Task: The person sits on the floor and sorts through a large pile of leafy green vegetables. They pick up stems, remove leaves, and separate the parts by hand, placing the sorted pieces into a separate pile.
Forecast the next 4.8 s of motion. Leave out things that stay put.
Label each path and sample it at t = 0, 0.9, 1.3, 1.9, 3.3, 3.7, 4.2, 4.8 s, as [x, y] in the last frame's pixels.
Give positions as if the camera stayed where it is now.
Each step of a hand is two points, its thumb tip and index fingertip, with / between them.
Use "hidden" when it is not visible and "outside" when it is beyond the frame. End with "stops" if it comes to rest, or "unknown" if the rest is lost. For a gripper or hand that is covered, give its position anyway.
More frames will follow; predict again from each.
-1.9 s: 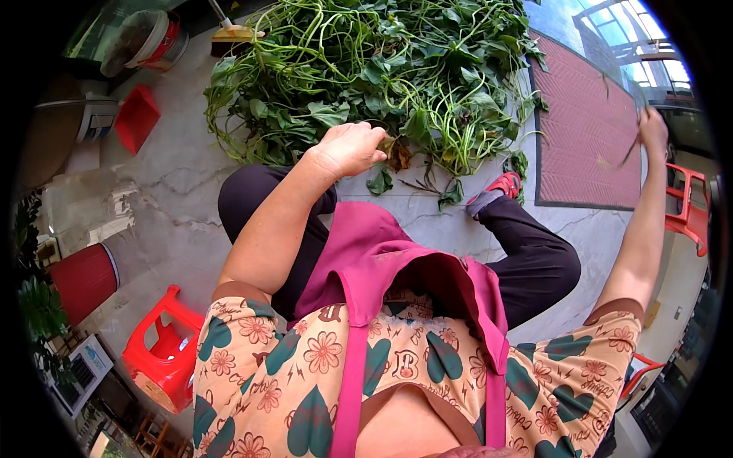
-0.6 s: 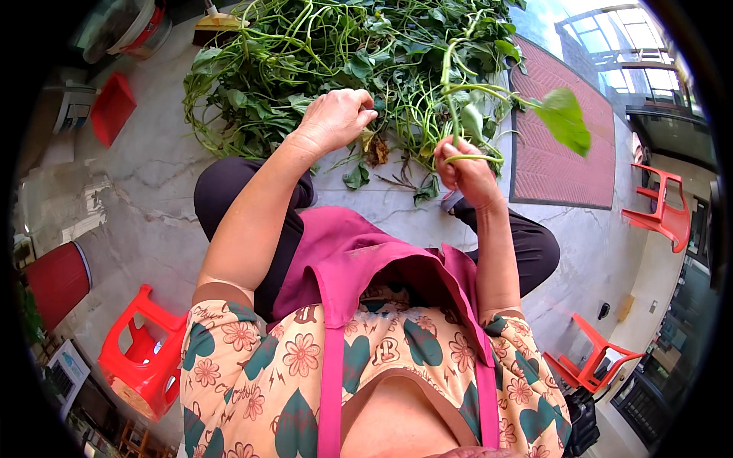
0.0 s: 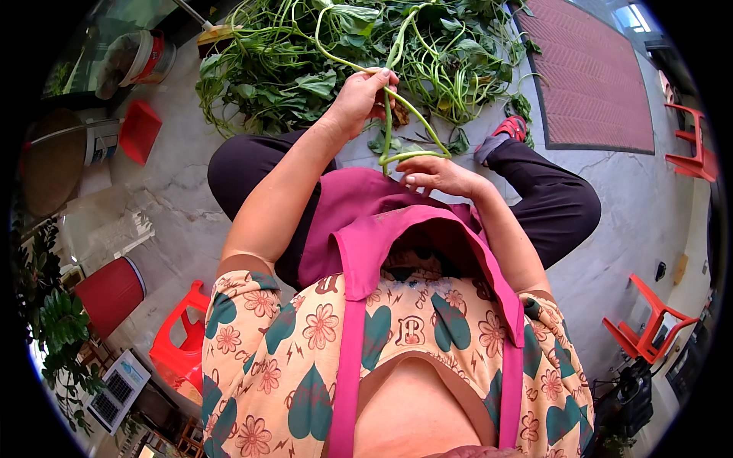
long thick green vine: [388, 86] [406, 107] [421, 111] [398, 103] [419, 96] [398, 95] [353, 81] [350, 40]
small bunch of leaf stalks: hidden hidden hidden hidden [374, 178] [361, 177] [369, 136] [399, 142]
left hand: [387, 72]/[395, 83] [396, 121]/[399, 140] [406, 125]/[405, 144] [390, 122]/[393, 143] [409, 110]/[400, 126] [389, 109]/[384, 120] [356, 69]/[355, 84] [344, 77]/[355, 91]
right hand: [409, 177]/[400, 171] [428, 60]/[438, 62] [466, 63]/[475, 59] [537, 73]/[537, 80] [444, 102]/[441, 99] [523, 74]/[525, 72] [377, 139]/[370, 128] [396, 142]/[395, 155]

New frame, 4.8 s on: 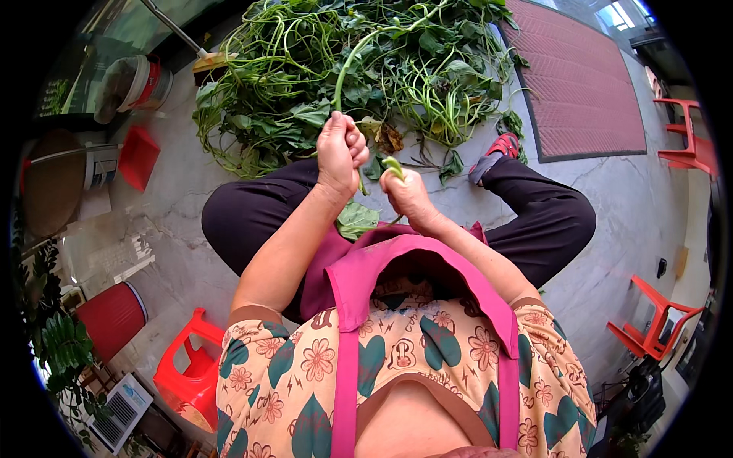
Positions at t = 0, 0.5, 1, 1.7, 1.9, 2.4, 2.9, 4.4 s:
long thick green vine: [342, 74] [362, 47] [385, 9] [401, 142] [396, 137] [467, 64] [399, 113] [413, 137]
small bunch of leaf stalks: [393, 174] [668, 224] [503, 256] hidden hidden hidden hidden hidden
large bunch of leaf stalks: hidden hidden hidden hidden hidden hidden [442, 101] [433, 131]
left hand: [337, 112]/[349, 126] [342, 87]/[351, 109] [282, 99]/[276, 152] outside outside [284, 94]/[268, 72] [394, 150]/[393, 152] [401, 167]/[412, 176]
right hand: [390, 174]/[390, 187] [669, 215]/[668, 216] [494, 259]/[501, 254] [498, 41]/[492, 50] outside/[443, 0] [575, 14]/[576, 17] [428, 98]/[426, 86] [420, 135]/[419, 124]

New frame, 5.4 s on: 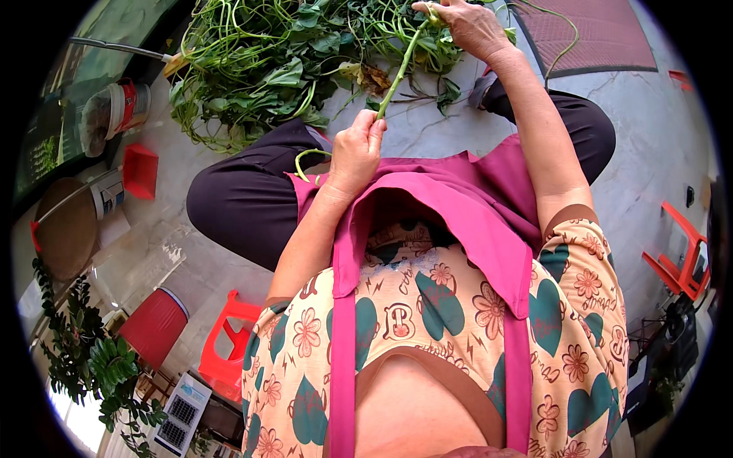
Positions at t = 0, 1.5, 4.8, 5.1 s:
long thick green vine: [403, 66] [384, 28] [379, 20] [414, 33]
large bunch of leaf stalks: [458, 14] [506, 28] [511, 33] [493, 13]
left hand: [381, 124]/[379, 127] [296, 168]/[298, 174] [327, 111]/[334, 134] [355, 156]/[341, 175]
right hand: [448, 22]/[425, 8] [485, 2]/[487, 17] [485, 16]/[482, 19] outside

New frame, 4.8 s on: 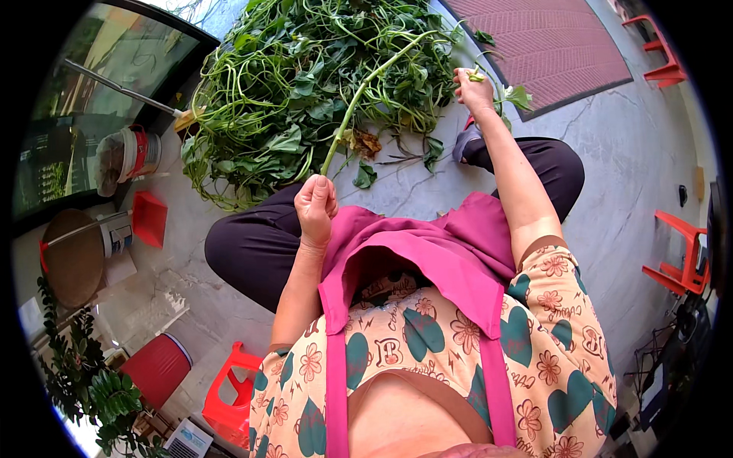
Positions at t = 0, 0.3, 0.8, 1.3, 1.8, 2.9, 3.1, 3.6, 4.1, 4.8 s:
long thick green vine: [357, 94] [391, 99] [424, 92] [387, 83] [349, 138] [376, 169] [378, 162] [397, 143] [447, 178] [393, 161]
large bunch of leaf stalks: [481, 82] [464, 64] [483, 37] [430, 89] [427, 87] [388, 151] [405, 138] [470, 122] [422, 102] [394, 135]
left hand: [319, 179]/[326, 200] [344, 218]/[334, 235] [320, 178]/[313, 161] [378, 105]/[386, 103] [341, 155]/[354, 165] [372, 171]/[374, 179] [374, 171]/[376, 179] [374, 175]/[375, 187] [419, 246]/[412, 240] [340, 155]/[341, 147]
right hand: [456, 69]/[454, 73] [439, 46]/[434, 42] [460, 18]/[452, 24] [408, 70]/[415, 72] [411, 76]/[414, 74] [381, 146]/[360, 138] [399, 152]/[402, 149] [456, 98]/[461, 112] [407, 78]/[400, 85] [375, 136]/[380, 143]

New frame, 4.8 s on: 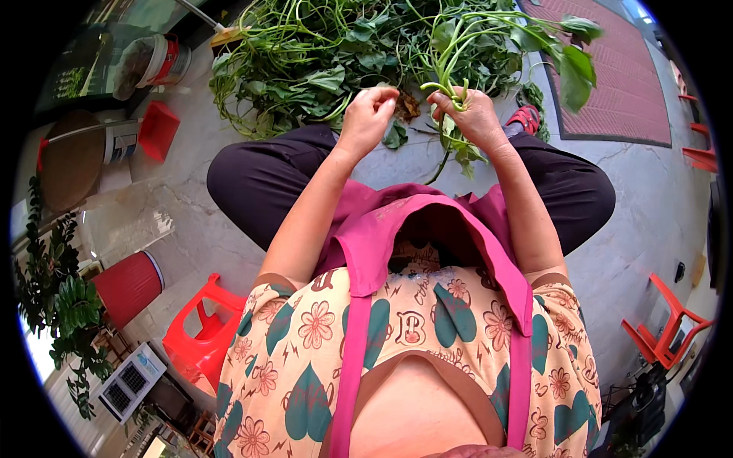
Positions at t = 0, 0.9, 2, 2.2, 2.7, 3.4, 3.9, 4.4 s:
long thick green vine: [447, 126] [390, 116] [398, 136] [386, 116] [358, 134] [371, 147] [372, 126] [379, 137]
large bunch of leaf stalks: [456, 101] [416, 122] [428, 111] [411, 124] [482, 161] [407, 108] [465, 141] [413, 76]
left hand: [393, 102]/[395, 95] [378, 88]/[391, 96] [370, 82]/[396, 98] [385, 77]/[400, 84] [305, 75]/[311, 75] [363, 86]/[371, 95] [310, 87]/[316, 81] [365, 84]/[384, 85]
right hand: [438, 95]/[438, 104] [413, 115]/[396, 103] [411, 118]/[414, 108] [401, 127]/[403, 120] [468, 161]/[471, 150] [399, 110]/[392, 97] [447, 143]/[449, 146] [410, 77]/[385, 48]

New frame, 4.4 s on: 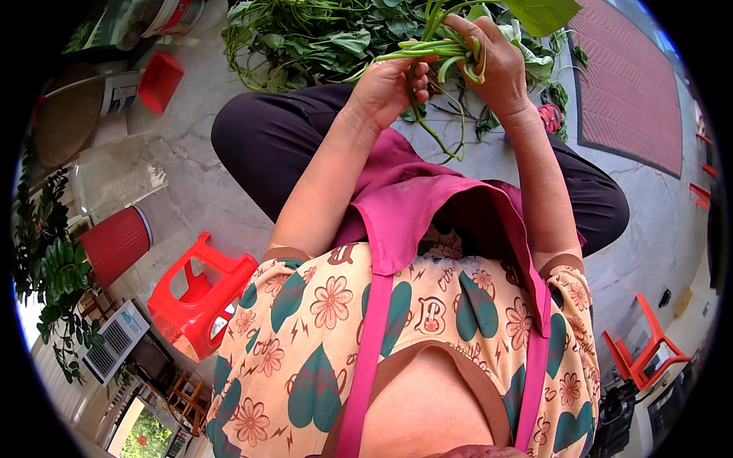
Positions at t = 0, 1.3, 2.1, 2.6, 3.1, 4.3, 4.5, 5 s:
long thick green vine: [417, 109] [426, 149] [381, 94] [356, 5] outside [641, 180] [618, 295] [601, 262]
large bunch of leaf stalks: [460, 52] [465, 100] [675, 278] [527, 229] [585, 271] [585, 271] [585, 271] hidden
left hand: [409, 50]/[428, 55] [439, 88]/[438, 86] [349, 12]/[362, 13] unknown
right hand: [461, 52]/[445, 16] [462, 104]/[459, 93] [673, 257]/[675, 264] [512, 235]/[529, 225] [641, 175]/[649, 168] [652, 339]/[648, 333] [597, 374]/[597, 366] [687, 238]/[687, 227]

